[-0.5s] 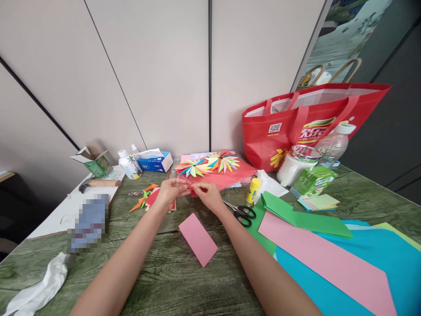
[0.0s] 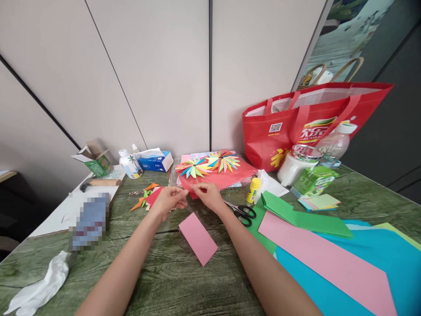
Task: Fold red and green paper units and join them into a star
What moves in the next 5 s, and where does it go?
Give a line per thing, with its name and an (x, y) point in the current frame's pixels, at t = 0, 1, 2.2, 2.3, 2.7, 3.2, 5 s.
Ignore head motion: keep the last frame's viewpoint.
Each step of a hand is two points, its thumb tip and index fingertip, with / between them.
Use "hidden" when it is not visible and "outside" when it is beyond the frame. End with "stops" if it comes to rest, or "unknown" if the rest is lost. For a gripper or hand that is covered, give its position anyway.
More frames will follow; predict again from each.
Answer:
large red paper sheet: (214, 178) (214, 178) (209, 180) (207, 181) (205, 183) hidden hidden
left hand: (192, 195)/(186, 196) (196, 226)/(192, 233) (185, 178)/(184, 181) (182, 178)/(182, 179) (181, 181)/(183, 182) unknown
right hand: (194, 189)/(190, 191) (194, 189)/(190, 190) (198, 200)/(194, 180) (197, 202)/(194, 182) (195, 202)/(197, 181) (195, 199)/(196, 184) unknown

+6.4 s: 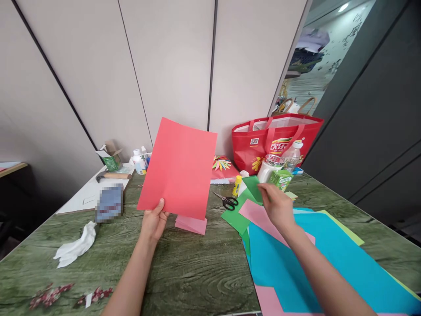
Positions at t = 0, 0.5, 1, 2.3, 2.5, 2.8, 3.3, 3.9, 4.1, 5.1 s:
large red paper sheet: (180, 169) (177, 170) (176, 169) (172, 170) (173, 170) (172, 169) (172, 170) (172, 171) (170, 167) (167, 166)
folded green paper strip: (254, 188) (227, 214) (221, 214) (222, 215) (218, 219) (213, 225) (288, 213) stops
flat wide green paper strip: (236, 218) (236, 218) (236, 218) (236, 218) (236, 218) (236, 218) (236, 218) (235, 190) (235, 177) (246, 212)
left hand: (166, 197)/(159, 189) (162, 197)/(157, 189) (161, 198)/(155, 189) (158, 198)/(152, 189) stops
right hand: (260, 191)/(256, 187) (231, 212)/(227, 199) (230, 213)/(225, 210) (217, 221)/(220, 203) (214, 233)/(219, 222) (229, 233)/(208, 228) (242, 219)/(241, 215) unknown

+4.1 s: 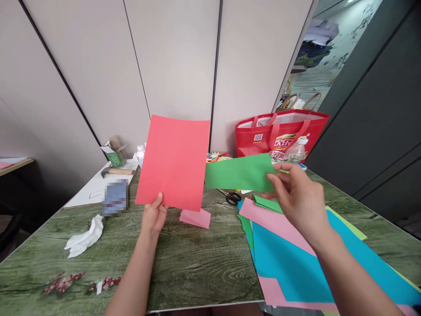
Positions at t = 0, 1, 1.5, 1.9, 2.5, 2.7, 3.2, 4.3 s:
large red paper sheet: (174, 162) (171, 162) (164, 167) (164, 166) (166, 164) (167, 165) (166, 165) (171, 162)
small folded pink paper: (195, 218) (195, 218) (187, 211) (196, 224) (208, 209) (206, 208) (212, 216) (182, 257)
flat wide green paper strip: (239, 173) (249, 208) (253, 223) stops
long flat pink paper strip: (275, 224) (275, 224) (275, 224) (275, 224) (275, 224) (275, 224) (275, 224) (295, 232)
right hand: (266, 180)/(266, 174) (277, 204)/(275, 193) (184, 219)/(186, 202) (194, 218)/(195, 210) (223, 201)/(220, 193) (225, 201)/(222, 194) (224, 218)/(220, 197) (290, 227)/(295, 224)

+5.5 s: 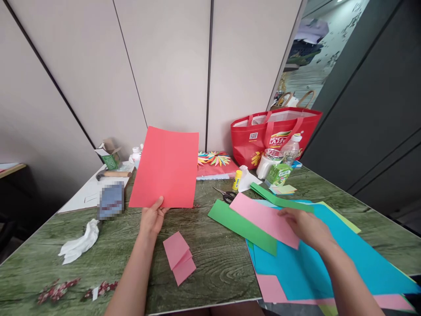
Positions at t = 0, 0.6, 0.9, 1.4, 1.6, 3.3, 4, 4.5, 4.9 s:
large red paper sheet: (166, 169) (190, 175) (189, 177) (195, 177) (193, 172) (223, 231) (189, 241) (188, 239) (186, 239)
small folded pink paper: (180, 258) (180, 258) (180, 258) (180, 258) (180, 258) (162, 177) (164, 181) stops
folded green paper strip: (280, 200) (275, 197) (271, 195) (235, 198) (225, 189) (254, 224) (184, 225) stops
flat wide green paper strip: (243, 226) (243, 226) (243, 226) (243, 226) (243, 226) (243, 226) (243, 226) (239, 224) (224, 209)
long flat pink paper strip: (265, 219) (276, 219) (276, 219) (276, 219) (276, 219) (276, 219) (276, 219) (265, 217) (262, 217)
left hand: (164, 197)/(157, 190) (170, 199)/(169, 193) (169, 198)/(167, 192) (177, 202)/(175, 193) (181, 204)/(177, 193) (168, 184)/(154, 175) (174, 224)/(173, 213) (168, 228)/(167, 218) (167, 228)/(167, 218)
right hand: (289, 219)/(278, 215) (279, 207)/(279, 198) (278, 204)/(279, 194) (233, 191)/(231, 194) (224, 186)/(228, 192) (252, 217)/(242, 206) (220, 202)/(215, 196) (253, 243)/(246, 214) (266, 227)/(250, 221)

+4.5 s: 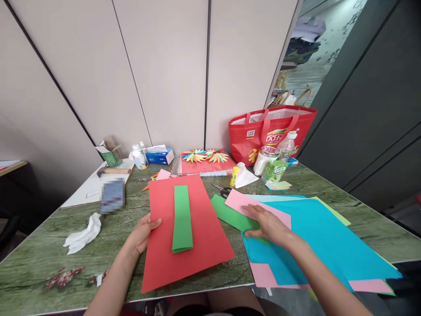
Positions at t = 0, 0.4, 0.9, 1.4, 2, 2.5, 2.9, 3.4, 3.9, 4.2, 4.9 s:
large red paper sheet: (185, 230) (183, 230) (186, 228) (185, 226) (192, 217) (182, 231) (182, 231) (177, 267) stops
folded green paper strip: (182, 218) (182, 218) (182, 218) (188, 206) (191, 217) (203, 219) stops
flat wide green paper strip: (234, 216) (220, 202) (252, 205) (250, 206) (250, 206) (250, 202) (271, 212) (222, 212) (175, 212) (141, 216) (157, 224)
long flat pink paper strip: (258, 210) (255, 210) (292, 212) (293, 212) (293, 212) (293, 212) (290, 208) (244, 188) (229, 207) (272, 196) (272, 231)
left hand: (167, 221)/(166, 211) (166, 221)/(166, 212) (167, 218)/(168, 211) (168, 216)/(166, 202) (173, 213)/(177, 204) (164, 216)/(160, 202) (161, 216)/(160, 207) (208, 214)/(203, 199) (164, 198)/(164, 198) (145, 199)/(139, 196) (158, 206)/(154, 206)
right hand: (248, 235)/(241, 208) (260, 220)/(245, 214) (281, 222)/(268, 215) (183, 236)/(184, 216) (204, 237)/(196, 221) (238, 217)/(234, 205) (266, 214)/(262, 213) (231, 183)/(238, 182) (241, 188)/(242, 189) (270, 185)/(271, 184) (267, 206)/(268, 199)

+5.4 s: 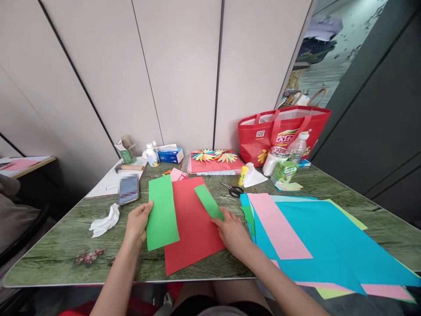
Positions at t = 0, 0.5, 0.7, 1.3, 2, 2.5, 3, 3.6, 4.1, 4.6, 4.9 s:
large red paper sheet: (193, 226) (194, 226) (195, 224) (203, 203) (148, 234) (192, 235) (202, 230) (216, 235) (218, 227) stops
folded green paper strip: (212, 206) (231, 202) (231, 202) (231, 202) (231, 202) (231, 202) (229, 199) (202, 173) (194, 189) (195, 192) (216, 198)
flat wide green paper strip: (162, 212) (167, 222) (167, 222) (166, 211) (266, 200) (274, 207) (278, 206) stops
left hand: (158, 202)/(155, 206) (165, 213)/(161, 213) (162, 212)/(158, 215) (160, 199)/(159, 203) (172, 211)/(167, 203) (196, 225)/(192, 222) (196, 301)/(205, 238) (207, 272)/(212, 228) (196, 184)/(195, 177) (199, 189)/(195, 178) (209, 203)/(211, 187)
right hand: (221, 227)/(212, 222) (217, 231)/(224, 218) (216, 226)/(219, 222) (231, 206)/(235, 218) (273, 201)/(269, 192) (272, 218)/(270, 205) (246, 214)/(236, 208) (217, 191)/(215, 182) (215, 187)/(214, 185) (215, 188)/(213, 188) (220, 186)/(219, 185)

